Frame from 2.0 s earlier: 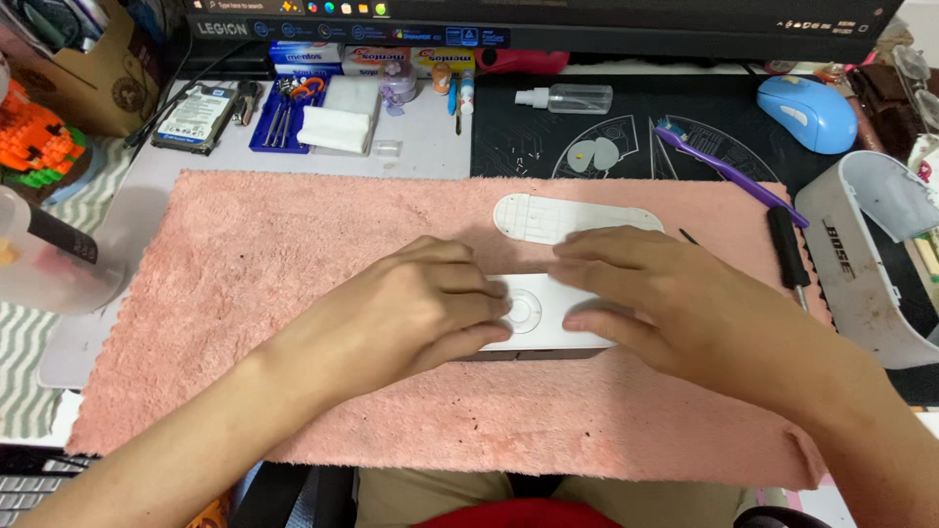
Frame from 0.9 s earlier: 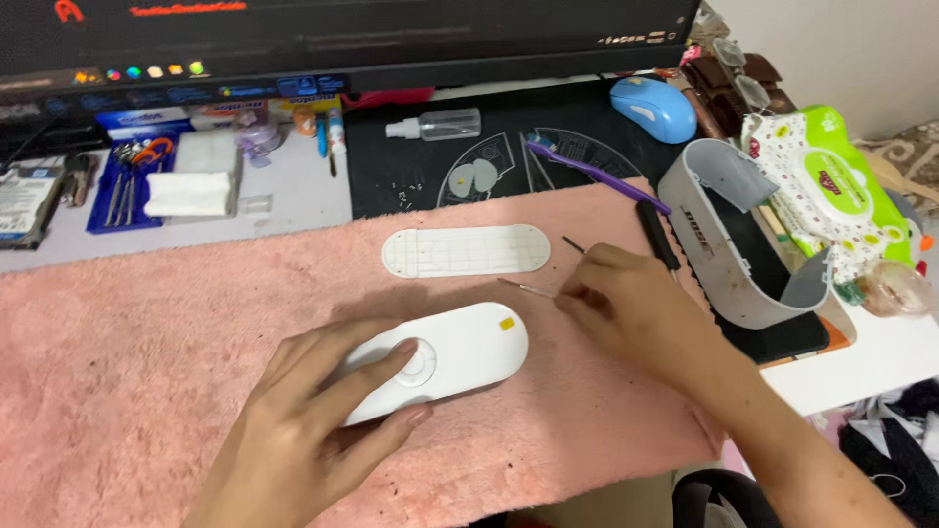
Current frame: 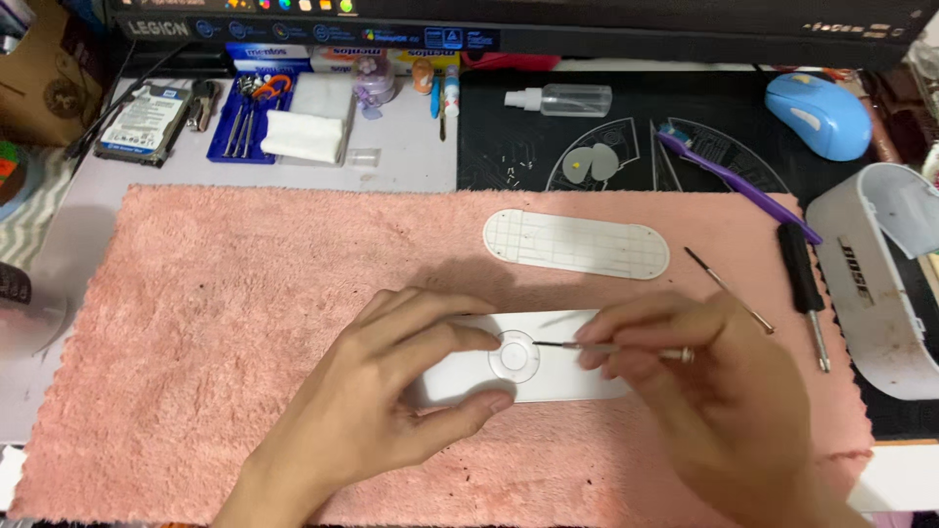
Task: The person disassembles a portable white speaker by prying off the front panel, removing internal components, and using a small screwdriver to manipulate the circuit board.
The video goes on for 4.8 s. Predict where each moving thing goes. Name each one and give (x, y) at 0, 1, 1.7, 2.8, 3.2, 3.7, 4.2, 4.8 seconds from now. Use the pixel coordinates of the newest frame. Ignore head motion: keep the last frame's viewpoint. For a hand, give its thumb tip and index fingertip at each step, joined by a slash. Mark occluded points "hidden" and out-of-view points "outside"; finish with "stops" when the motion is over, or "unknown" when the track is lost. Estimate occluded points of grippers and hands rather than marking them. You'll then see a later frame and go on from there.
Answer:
white oval top panel with round hole: (515, 356) (495, 353) (497, 352) (511, 354) (512, 352) (511, 359) (520, 390) (527, 412)
small silver precision screwdriver: (615, 349) (583, 348) (586, 363) (666, 318) (663, 329) (637, 323) (523, 253) (530, 254)
left hand: (509, 401)/(498, 347) (502, 412)/(501, 377) (505, 402)/(499, 374) (507, 405)/(511, 369) (507, 399)/(515, 366) (516, 407)/(517, 364) (516, 416)/(521, 379) (519, 436)/(525, 388)
right hand: (623, 351)/(637, 350) (573, 352)/(574, 345) (575, 365)/(591, 356) (611, 324)/(606, 320) (615, 323)/(608, 327) (625, 325)/(608, 312) (528, 255)/(546, 284) (525, 254)/(540, 286)

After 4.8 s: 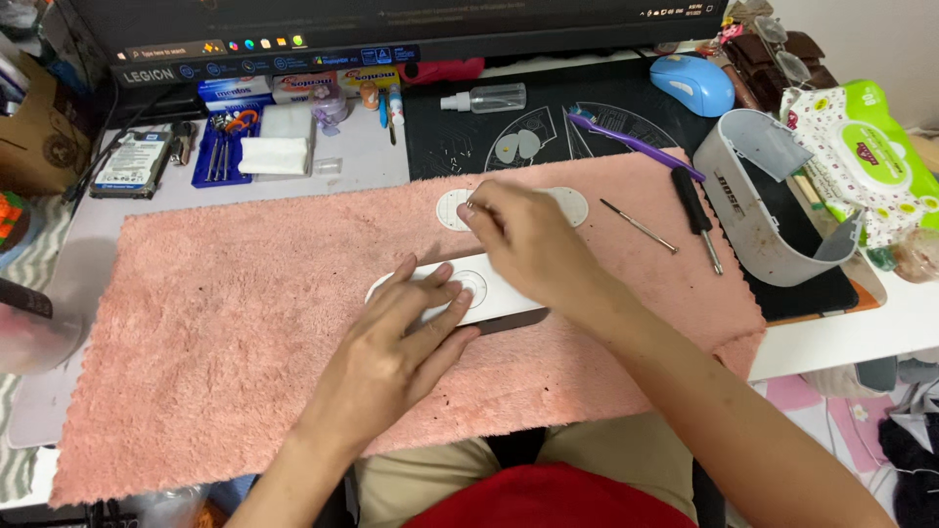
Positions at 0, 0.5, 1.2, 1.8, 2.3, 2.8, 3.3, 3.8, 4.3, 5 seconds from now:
white oval top panel with round hole: (465, 289) (467, 292) (470, 281) (525, 166) (555, 183) stops
black speaker body with green circuit board: (494, 321) (474, 329) (468, 332) (446, 299) (461, 280) (458, 278) (454, 279) (462, 287) (463, 289) (468, 294)
small silver precision screwdriver: (471, 213) hidden hidden (627, 271) stops
round white button pad: (468, 287) (464, 290) (456, 295) (456, 295) (456, 295) (454, 298) (475, 232) (486, 237) stops
left hand: (475, 336)/(472, 296) (431, 346)/(426, 237) (424, 350)/(418, 273) (413, 343)/(394, 230) (462, 326)/(449, 271) (455, 325)/(402, 209) (449, 321)/(432, 262) (451, 320)/(439, 298) (447, 321)/(437, 295) (461, 320)/(448, 296)
right hand: (465, 209)/(481, 234) (599, 266)/(586, 247) (525, 323)/(488, 251) (556, 221)/(554, 176) (507, 280)/(490, 234) (468, 316)/(453, 266) (483, 212)/(489, 225) (486, 342)/(467, 274) (484, 324)/(468, 261) (495, 317)/(472, 266)

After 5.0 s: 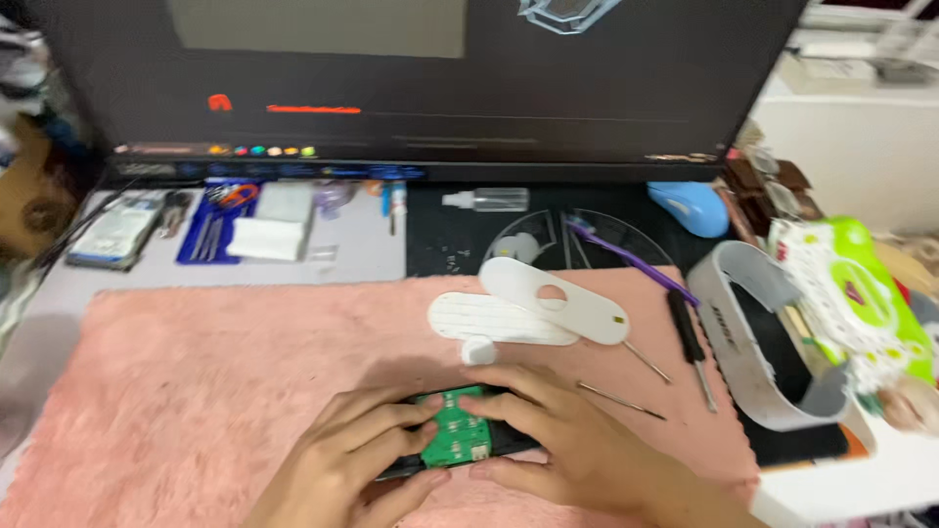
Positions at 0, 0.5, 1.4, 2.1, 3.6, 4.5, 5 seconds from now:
white Bose wraparound grille shell: (766, 334) (756, 325) outside outside (452, 435) (451, 445) (446, 441)
left hand: (444, 473)/(433, 440) (464, 488)/(467, 421) outside/(301, 462) (247, 469)/(340, 408) outside/(340, 398) outside/(347, 382) (394, 526)/(392, 386)
right hand: (481, 466)/(461, 405) (726, 327)/(756, 324) (516, 527)/outside (610, 510)/(590, 497) (504, 496)/(535, 382) (506, 517)/(541, 349) (517, 505)/(499, 355)

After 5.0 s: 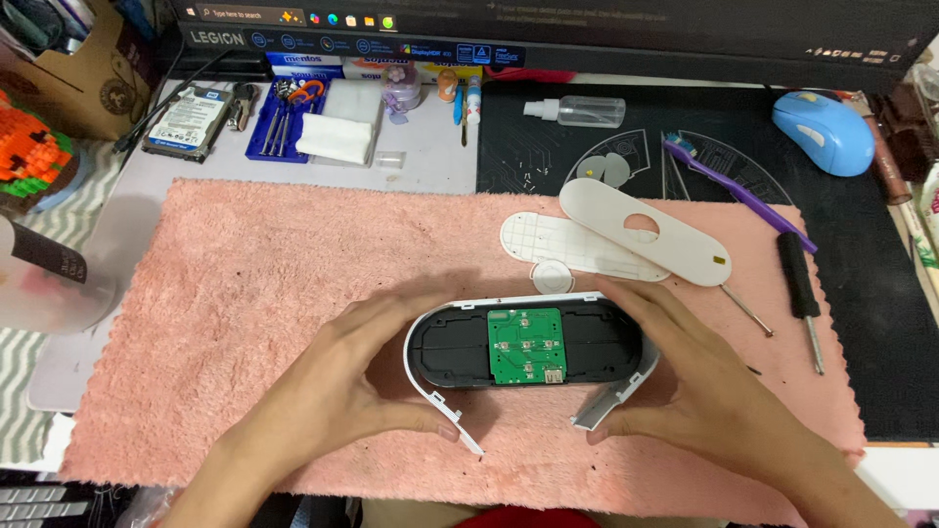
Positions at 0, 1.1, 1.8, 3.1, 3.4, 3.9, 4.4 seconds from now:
black speaker body with green circuit board: (527, 346) (523, 347) (521, 318) (544, 343) stops
white Bose wraparound grille shell: (531, 359) (518, 361) (512, 333) (526, 361) stops
left hand: (463, 437)/(470, 297) (454, 458)/(488, 335) (475, 398)/(474, 270) (500, 436)/(482, 299) (490, 432)/(471, 303) (511, 419)/(475, 303) (486, 337)/(480, 279)
right hand: (586, 438)/(585, 282) (547, 392)/(529, 340) (539, 348)/(516, 312) (570, 388)/(551, 322) (561, 389)/(549, 328) (555, 381)/(545, 331) (556, 380)/(547, 332)

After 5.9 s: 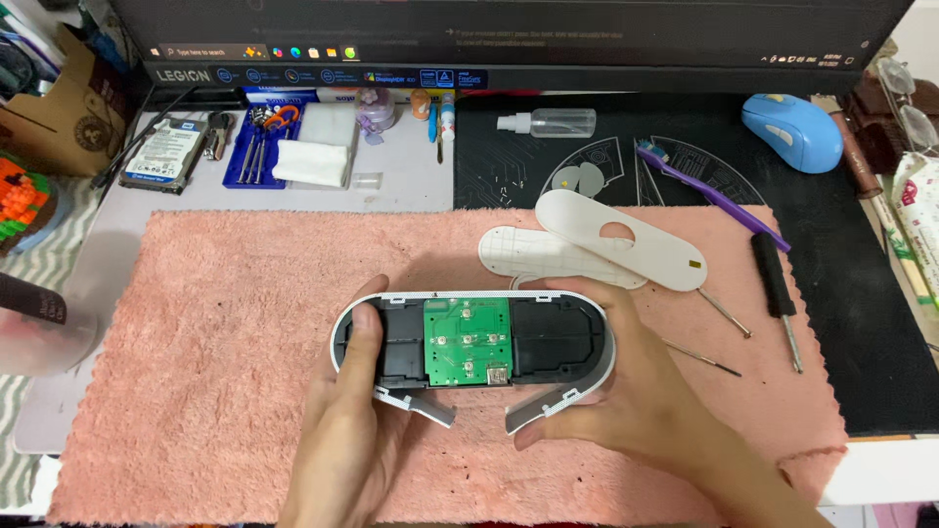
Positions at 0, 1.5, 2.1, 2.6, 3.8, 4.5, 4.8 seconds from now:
black speaker body with green circuit board: (468, 342) (510, 327) (518, 352) (509, 351) (530, 372) (506, 338) (508, 368)
white Bose wraparound grille shell: (472, 355) (506, 342) (514, 332) (510, 340) (532, 389) (509, 349) (504, 336)
left hand: (381, 297)/(404, 272) (466, 330)/(434, 286) (500, 383)/(507, 284) (470, 365)/(506, 304) (533, 464)/(429, 311) (470, 355)/(432, 279) (506, 424)/(474, 264)
right hand: (519, 437)/(552, 281) (538, 312)/(567, 280) (554, 284)/(550, 289) (546, 307)/(552, 302) (604, 445)/(636, 352) (569, 322)/(574, 303) (556, 297)/(535, 290)

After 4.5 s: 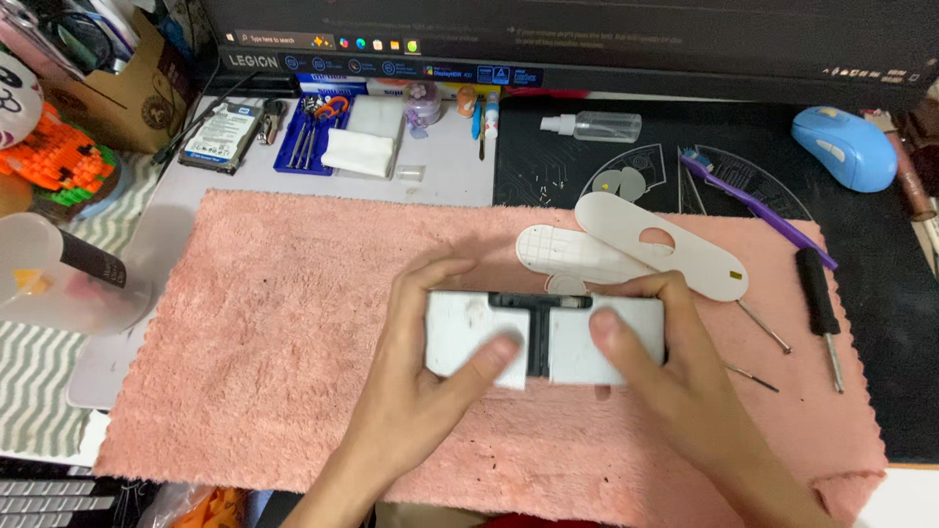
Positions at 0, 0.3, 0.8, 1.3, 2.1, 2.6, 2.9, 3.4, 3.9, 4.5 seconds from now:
black speaker body with green circuit board: (540, 330) (540, 358) (532, 381) (530, 388) (532, 391) (490, 367) (463, 358) (484, 383) (470, 390) (435, 441)
white Bose wraparound grille shell: (543, 340) (539, 327) (533, 350) (533, 367) (531, 356) (489, 393) (464, 376) (484, 388) (470, 397) (437, 432)
left hand: (507, 341)/(474, 266) (537, 412)/(518, 253) (509, 403)/(529, 288) (475, 412)/(473, 291) (417, 385)/(465, 353) (464, 428)/(441, 311) (440, 422)/(394, 296) (455, 450)/(405, 298) (439, 462)/(415, 347) (386, 507)/(376, 388)
right hand: (603, 319)/(607, 302) (591, 293)/(569, 287) (574, 358)/(557, 302) (588, 341)/(557, 296) (584, 375)/(577, 312) (543, 435)/(558, 368) (527, 487)/(517, 364) (539, 433)/(556, 384) (522, 443)/(563, 402) (489, 458)/(505, 372)

